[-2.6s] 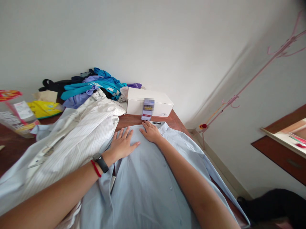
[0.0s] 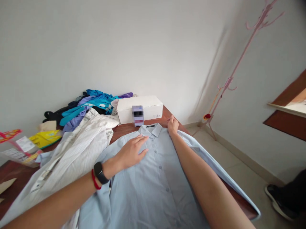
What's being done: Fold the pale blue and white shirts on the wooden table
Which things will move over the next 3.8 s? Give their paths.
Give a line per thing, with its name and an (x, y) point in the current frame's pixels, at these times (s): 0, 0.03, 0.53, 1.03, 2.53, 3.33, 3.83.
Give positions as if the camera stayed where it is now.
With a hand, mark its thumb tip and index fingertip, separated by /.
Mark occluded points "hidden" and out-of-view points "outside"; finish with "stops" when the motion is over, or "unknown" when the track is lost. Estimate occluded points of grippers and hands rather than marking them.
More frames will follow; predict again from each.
left hand: (147, 149)/(150, 137) (150, 144)/(152, 134) (163, 124)/(160, 123) unknown
right hand: (172, 116)/(167, 120) (173, 116)/(167, 120) (171, 116)/(166, 121) (170, 116)/(165, 121) (159, 123)/(159, 125) (158, 123)/(161, 127) (161, 120)/(161, 124)

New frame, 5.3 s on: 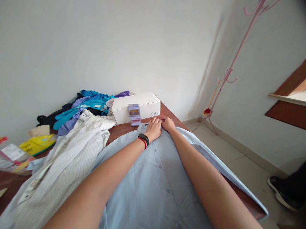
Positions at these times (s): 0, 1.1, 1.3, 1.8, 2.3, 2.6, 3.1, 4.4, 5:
pale blue button-up shirt: (155, 175) (158, 176) (161, 177) (164, 175) stops

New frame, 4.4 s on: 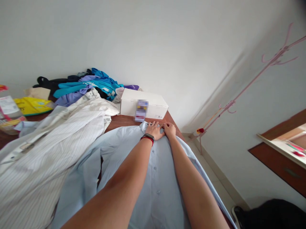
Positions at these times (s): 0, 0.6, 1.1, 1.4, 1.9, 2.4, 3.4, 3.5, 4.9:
pale blue button-up shirt: (151, 177) (151, 177) (148, 176) (147, 176) (144, 177) (134, 185) (139, 183) (139, 182) (152, 189)
left hand: (165, 132)/(164, 125) (166, 134)/(163, 124) (164, 134)/(164, 125) (145, 169)/(152, 153) (127, 174)/(135, 153) (123, 174)/(127, 139) (91, 175)/(118, 138) (93, 172)/(118, 138) outside
right hand: (166, 125)/(163, 125) (165, 124)/(163, 126) (165, 124)/(163, 126) (165, 124)/(163, 125) (165, 125)/(163, 126) (141, 134)/(142, 127) (124, 151)/(127, 137) stops

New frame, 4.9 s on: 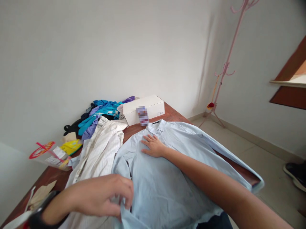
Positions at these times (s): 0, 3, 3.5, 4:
left hand: (124, 217)/(126, 216) (132, 141)/(127, 147) (128, 137)/(128, 141) (124, 133)/(127, 138)
right hand: (142, 151)/(141, 141) (159, 130)/(158, 127) (157, 128)/(161, 135) (164, 123)/(163, 130)

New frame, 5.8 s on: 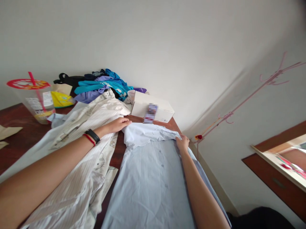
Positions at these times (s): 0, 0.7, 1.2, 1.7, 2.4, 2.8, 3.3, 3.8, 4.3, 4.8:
pale blue button-up shirt: (154, 176) (154, 175) (157, 179) (158, 177) (158, 178) (160, 179) (159, 177) (158, 179) (160, 182) (165, 183)
right hand: (177, 138)/(180, 135) (188, 133)/(188, 129) (216, 151)/(218, 148) (197, 175)/(195, 169) (188, 171)/(193, 174) (213, 176)/(210, 172) (206, 171)/(207, 169) (128, 212)/(124, 193) (128, 208)/(126, 191) (137, 196)/(133, 189)

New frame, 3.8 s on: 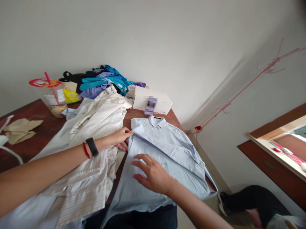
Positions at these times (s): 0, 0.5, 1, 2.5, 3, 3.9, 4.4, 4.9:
pale blue button-up shirt: (159, 158) (160, 159) (164, 159) (161, 158) (163, 159) stops
left hand: (134, 133)/(131, 133) (134, 143)/(124, 146) (130, 167)/(128, 164) (136, 214)/(146, 211) (130, 164)/(129, 170) (138, 157)/(131, 159) (136, 164)/(131, 165) (134, 162)/(128, 161)
right hand: (136, 177)/(132, 165) (135, 177)/(133, 166) (142, 168)/(138, 164) (138, 159)/(135, 160) (135, 159)/(133, 160) stops

